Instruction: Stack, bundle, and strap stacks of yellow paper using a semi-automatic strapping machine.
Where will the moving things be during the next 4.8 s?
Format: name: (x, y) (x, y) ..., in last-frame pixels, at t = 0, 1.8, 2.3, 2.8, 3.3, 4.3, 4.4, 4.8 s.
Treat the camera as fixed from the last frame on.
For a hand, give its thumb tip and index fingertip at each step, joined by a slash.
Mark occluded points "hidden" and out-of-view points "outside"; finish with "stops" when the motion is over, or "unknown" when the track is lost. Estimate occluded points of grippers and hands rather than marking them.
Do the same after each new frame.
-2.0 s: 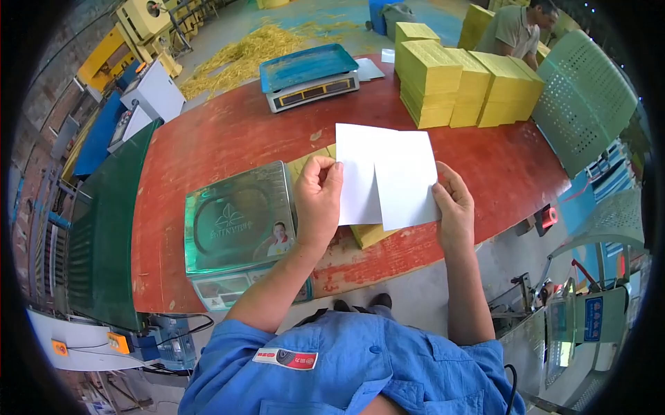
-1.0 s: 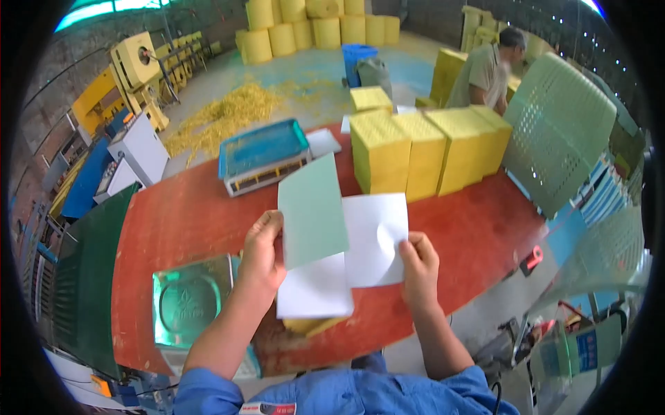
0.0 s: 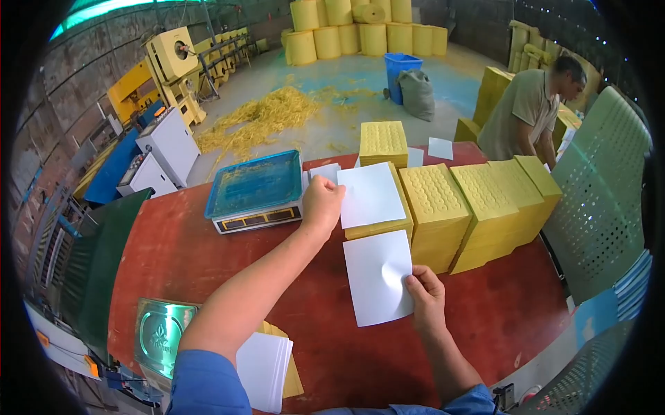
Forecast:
yellow paper stack: (380, 218) (369, 383) outside (347, 394) outside hidden hidden hidden
white paper sheet: (370, 195) (375, 379) outside (326, 414) outside hidden hidden hidden
white paper sheet: (379, 277) outside outside (385, 408) hidden hidden hidden hidden
left hand: (338, 186)/(334, 192) (392, 366)/(411, 342) outside outside/(342, 382) outside outside stops
right hand: (408, 276)/(403, 272) outside outside (378, 414)/(371, 404) outside unknown

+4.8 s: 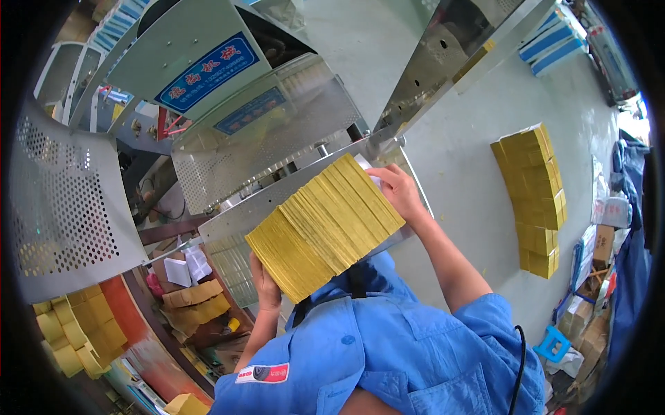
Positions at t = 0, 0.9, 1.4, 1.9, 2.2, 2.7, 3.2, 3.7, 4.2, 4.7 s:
yellow paper stack: (324, 226) (325, 217) (323, 200) (311, 182) (314, 180) (323, 175) (283, 198) (266, 215) (288, 207) (320, 175)
white paper sheet: (367, 171) hidden hidden hidden hidden hidden (339, 176) (296, 212) (327, 194) hidden
left hand: (266, 260)/(264, 244) (270, 257)/(270, 239) (305, 256)/(275, 232) (295, 237)/(300, 247) (296, 232)/(295, 227) (307, 228)/(298, 216) (280, 240)/(263, 222) (258, 261)/(246, 246) (276, 249)/(257, 231) (293, 233)/(270, 211)
right hand: (385, 181)/(371, 173) (377, 178)/(358, 172) (381, 172)/(377, 169) (377, 157)/(376, 152) (371, 154)/(371, 148) (393, 154)/(395, 148) (423, 173)/(422, 166) (383, 185)/(381, 170) (389, 180)/(385, 167) (399, 174)/(388, 160)

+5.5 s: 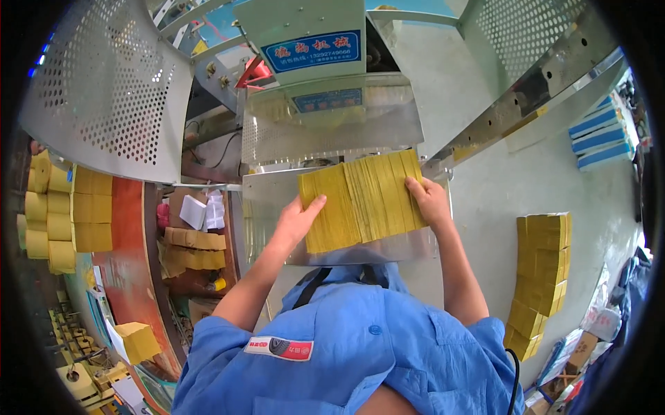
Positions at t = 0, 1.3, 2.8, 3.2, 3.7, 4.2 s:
yellow paper stack: (362, 200) (358, 201) (367, 160) (370, 157) (374, 157) (361, 184)
left hand: (320, 198)/(316, 195) (298, 204)/(315, 197) (325, 161)/(327, 148) (331, 160)/(333, 148) (338, 159)/(340, 147) (311, 196)/(320, 183)
right hand: (409, 181)/(413, 190) (416, 182)/(405, 170) (417, 153)/(410, 140) (419, 146)/(408, 139) (420, 149)/(410, 145) (413, 167)/(396, 163)

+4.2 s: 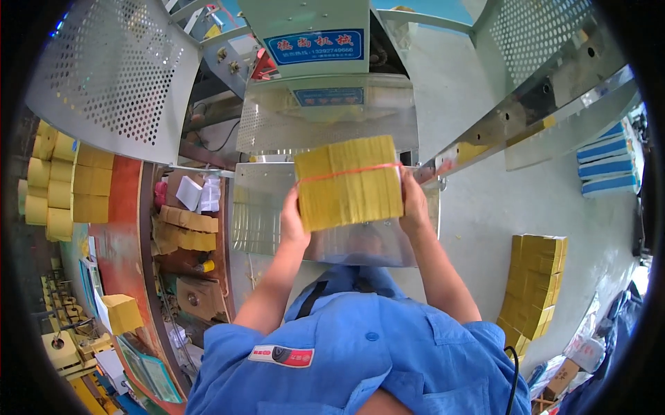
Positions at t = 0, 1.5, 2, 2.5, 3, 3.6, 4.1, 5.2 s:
yellow paper stack: (349, 183) (342, 211) (348, 211) (424, 273) (491, 372) (520, 375) (525, 364) (526, 346)
white paper sheet: hidden hidden hidden hidden (507, 344) (540, 352) (534, 347) (535, 334)
left hand: (298, 190)/(309, 178) (289, 205)/(307, 204) (287, 194)/(305, 195) (392, 237)/(407, 241) (509, 344)/(505, 347) (541, 355)/(535, 352) (534, 355)/(533, 346) (526, 352)/(528, 342)
right hand: (405, 171)/(389, 165) (396, 196)/(387, 188) (405, 202)/(396, 195) (462, 291)/(459, 276) (490, 391)/(493, 379) (511, 393)/(514, 384) (520, 377)/(519, 372) (519, 361)/(515, 357)

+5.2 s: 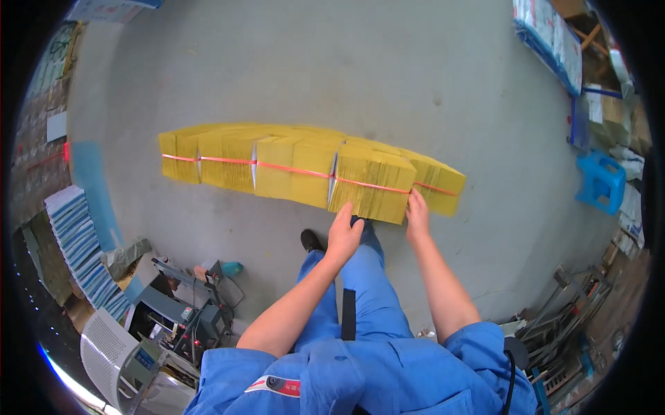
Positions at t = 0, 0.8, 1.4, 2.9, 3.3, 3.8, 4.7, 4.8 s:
left hand: (359, 221)/(345, 200) (240, 406)/(236, 400) outside (228, 397)/(228, 394) (239, 403)/(239, 400) outside outside outside
right hand: (413, 194)/(407, 187) (224, 408)/(214, 399) outside (221, 383)/(223, 382) (225, 387)/(226, 385) outside outside outside

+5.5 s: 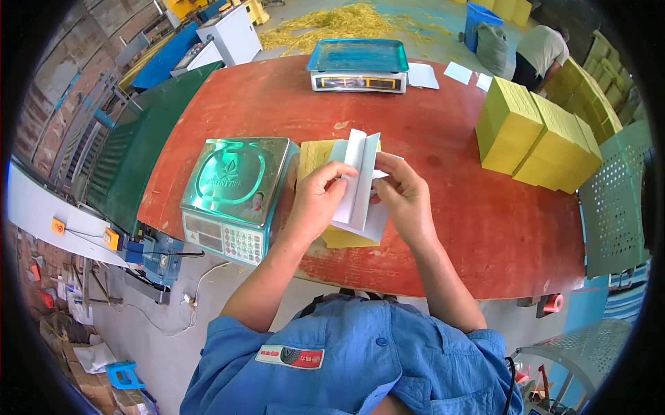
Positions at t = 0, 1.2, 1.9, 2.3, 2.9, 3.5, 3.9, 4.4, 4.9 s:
yellow paper stack: (506, 127) (506, 127) (506, 127) (506, 127) (506, 127) (506, 127) (506, 127) (500, 135) (497, 204)
white paper sheet: (350, 176) (351, 174) (363, 169) (521, 134) (510, 102) (513, 104) (517, 105) (507, 119) (514, 192)
white paper sheet: (367, 185) (365, 203) (401, 177) (531, 163) (557, 134) (533, 153) (528, 156) (497, 170) (509, 252)
left hand: (353, 181)/(355, 174) (350, 183)/(354, 183) (367, 180)/(364, 186) (512, 132)/(513, 138) (495, 92)/(491, 98) (497, 95)/(490, 98) (504, 85)/(499, 76) (507, 100)/(500, 97) (523, 166)/(523, 158)
right hand: (379, 182)/(376, 155) (361, 179)/(369, 171) (401, 185)/(414, 200) (531, 178)/(534, 178) (568, 143)/(581, 129) (547, 161)/(555, 142) (540, 162)/(541, 149) (512, 179)/(511, 169) (518, 249)/(514, 239)

